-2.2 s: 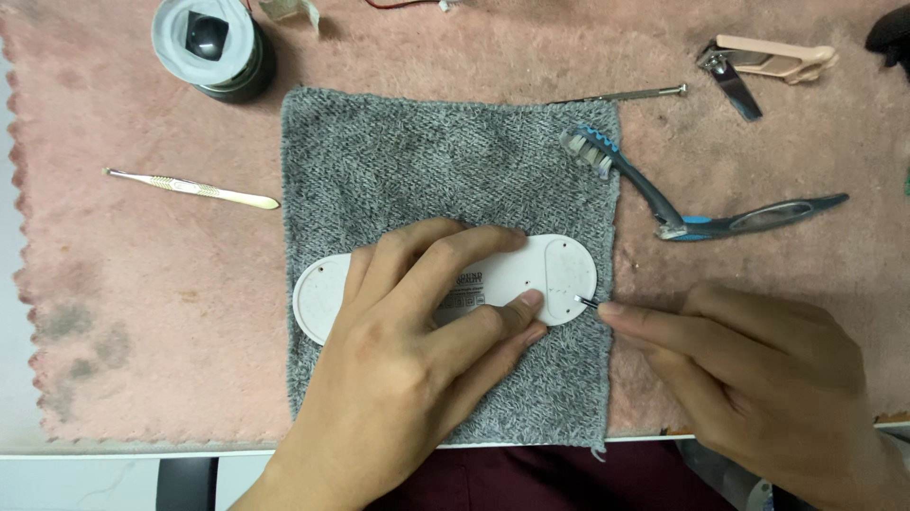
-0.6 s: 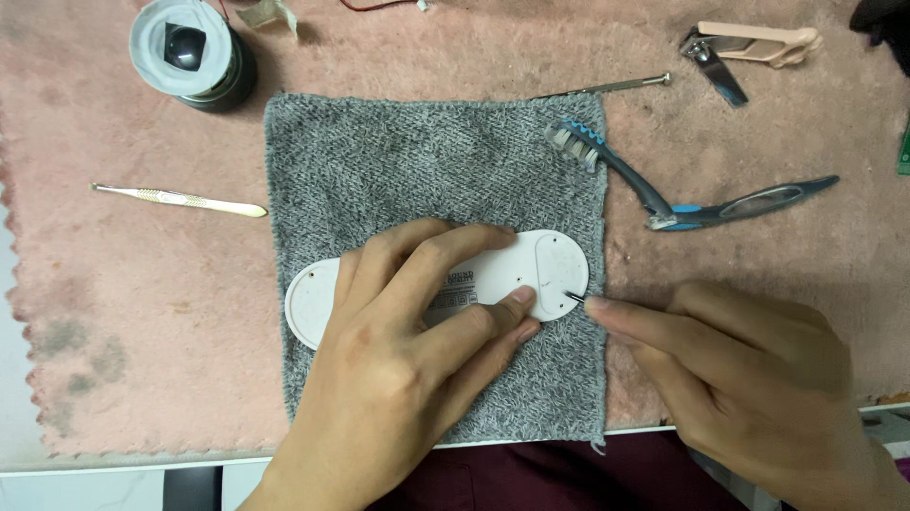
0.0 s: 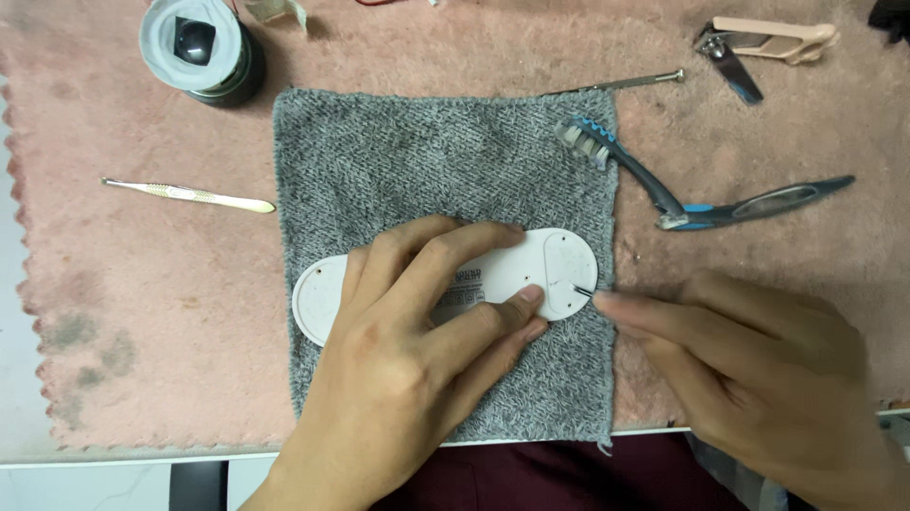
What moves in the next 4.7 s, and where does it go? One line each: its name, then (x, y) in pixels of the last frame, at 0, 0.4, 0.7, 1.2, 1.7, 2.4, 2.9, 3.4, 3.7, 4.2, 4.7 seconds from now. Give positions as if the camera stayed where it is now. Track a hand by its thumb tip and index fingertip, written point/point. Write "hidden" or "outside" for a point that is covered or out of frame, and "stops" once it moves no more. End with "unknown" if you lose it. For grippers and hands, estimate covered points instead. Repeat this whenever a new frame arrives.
silver precision screwdriver: (586, 292) (601, 287) (601, 284) (583, 278) (603, 278) (607, 268) (587, 269) (590, 273) (604, 261) (606, 261) (719, 237)
right hand: (641, 307)/(606, 295) (656, 303)/(613, 288) (653, 299)/(613, 284) (646, 303)/(605, 280) (664, 289)/(612, 279) (688, 265)/(619, 270) (664, 258)/(602, 261) (659, 261)/(600, 270) (664, 262)/(618, 263) (680, 267)/(621, 261) (684, 254)/(705, 187)

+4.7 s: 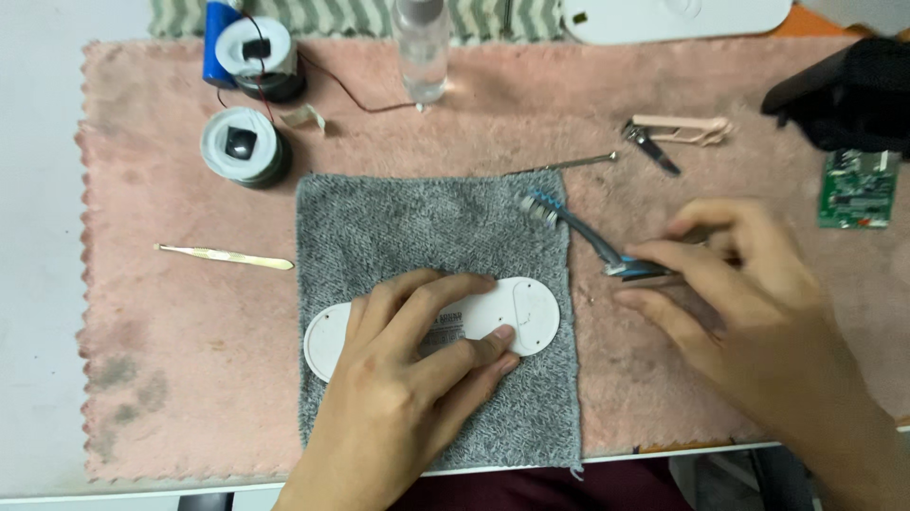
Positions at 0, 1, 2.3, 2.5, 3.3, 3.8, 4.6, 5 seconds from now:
silver precision screwdriver: (657, 282) (665, 257) (615, 269) (621, 262) (604, 266) (600, 274) (619, 270) (620, 265)
bent blue and gray toothbrush: (630, 267) (650, 210) stops
right hand: (632, 297)/(641, 243) (689, 255)/(679, 250) (606, 254)/(623, 261) (611, 246)/(630, 254) (596, 251)/(612, 254) (596, 256)/(609, 266) (612, 249)/(637, 258) (611, 251)/(636, 260)

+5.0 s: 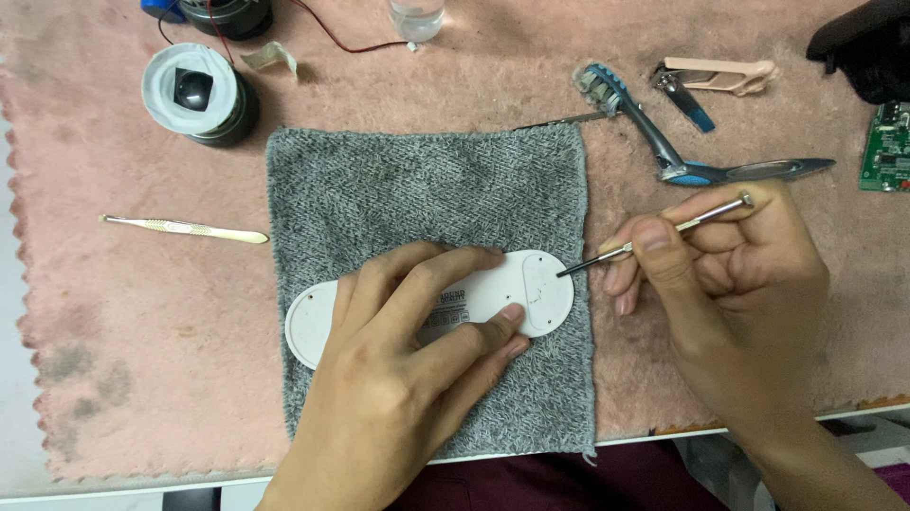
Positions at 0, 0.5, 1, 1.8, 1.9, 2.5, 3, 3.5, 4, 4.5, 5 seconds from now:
silver precision screwdriver: (648, 238) (631, 249) (642, 237) (631, 238) (625, 240) (625, 235) (608, 195) (600, 192) (583, 214) (593, 195) (580, 210)
left hand: (522, 338)/(507, 327) (520, 338)/(507, 324) (520, 339)/(509, 319) (517, 337)/(498, 328) (517, 339)/(502, 324) (516, 342)/(502, 326) (518, 334)/(497, 333) (523, 330)/(504, 319) (525, 334)/(512, 313) stops
right hand: (638, 222)/(667, 233) (624, 231)/(646, 236) (636, 222)/(657, 232) (623, 220)/(645, 227) (622, 222)/(643, 228) (615, 219)/(637, 226) (596, 194)/(600, 176) (587, 185)/(599, 175) (574, 210)/(582, 202) (581, 193)/(590, 187) (574, 204)/(577, 198)

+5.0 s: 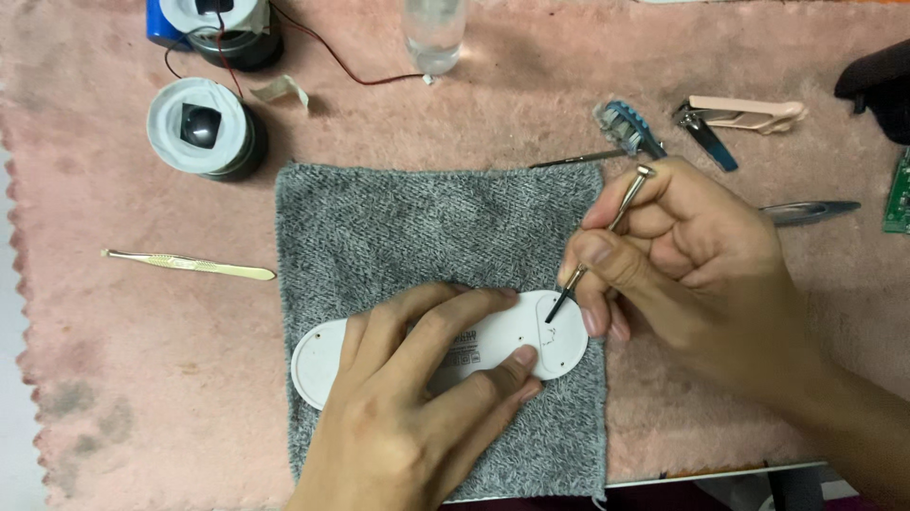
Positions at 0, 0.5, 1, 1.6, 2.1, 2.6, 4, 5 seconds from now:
silver precision screwdriver: (596, 247) (597, 232) (593, 243) (660, 255) (652, 259) (523, 261) (522, 255) (533, 248)
right hand: (590, 241)/(593, 235) (586, 232)/(591, 225) (584, 239)/(592, 232) (656, 245)/(674, 243) (630, 248)/(638, 253) (519, 278)/(520, 276) (505, 275)/(524, 275) (512, 265)/(521, 269)

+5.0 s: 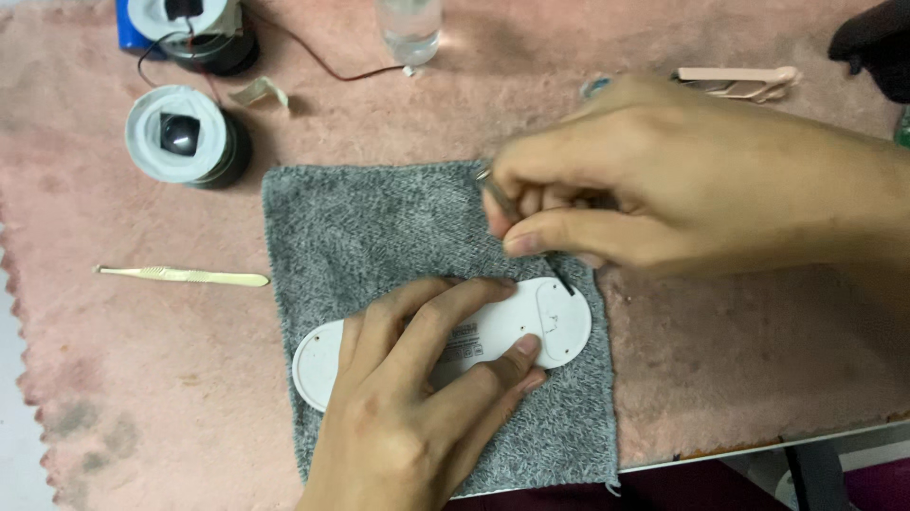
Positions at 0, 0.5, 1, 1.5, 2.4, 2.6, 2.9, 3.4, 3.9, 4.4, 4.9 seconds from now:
silver precision screwdriver: (526, 234) (540, 231) (583, 253) (706, 321) (587, 333) (586, 329) (586, 327) (584, 320) (584, 323) (583, 313) (587, 320)
left hand: (539, 369)/(528, 341) (537, 369)/(519, 343) (531, 370)/(504, 361) (531, 380)/(518, 360) (539, 387)/(533, 349) (539, 384)/(534, 350) (538, 384)/(532, 347) (537, 384)/(531, 350) (538, 383)/(531, 351) stops
right hand: (505, 254)/(516, 257) (527, 253)/(545, 255) (570, 265)/(574, 261) (702, 333)/(766, 330) (610, 361)/(601, 345) (611, 361)/(600, 338) stops

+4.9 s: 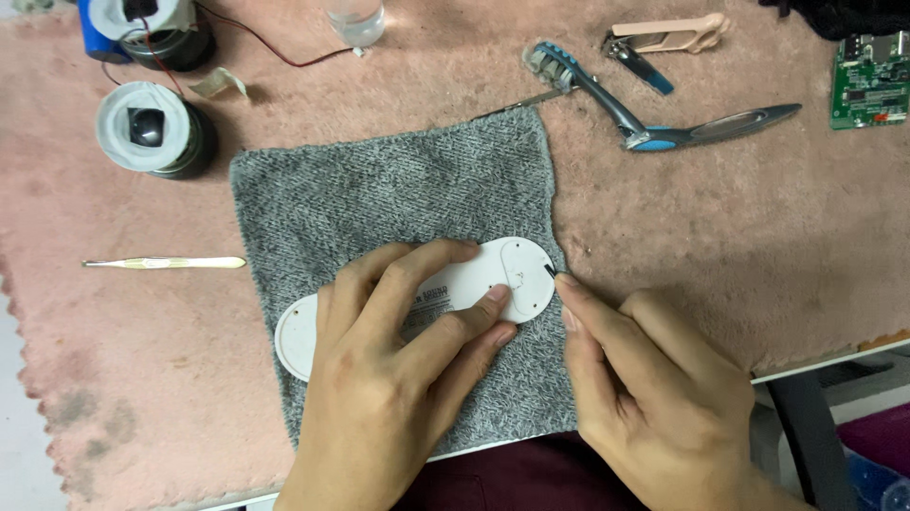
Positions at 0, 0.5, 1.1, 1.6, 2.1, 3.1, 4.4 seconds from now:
silver precision screwdriver: (552, 273) (542, 258) (544, 261) (547, 264) (541, 254) stops
right hand: (573, 307)/(563, 282) (568, 292)/(554, 269) (568, 295)/(559, 272) (576, 293)/(561, 272) (568, 284)/(556, 264) stops

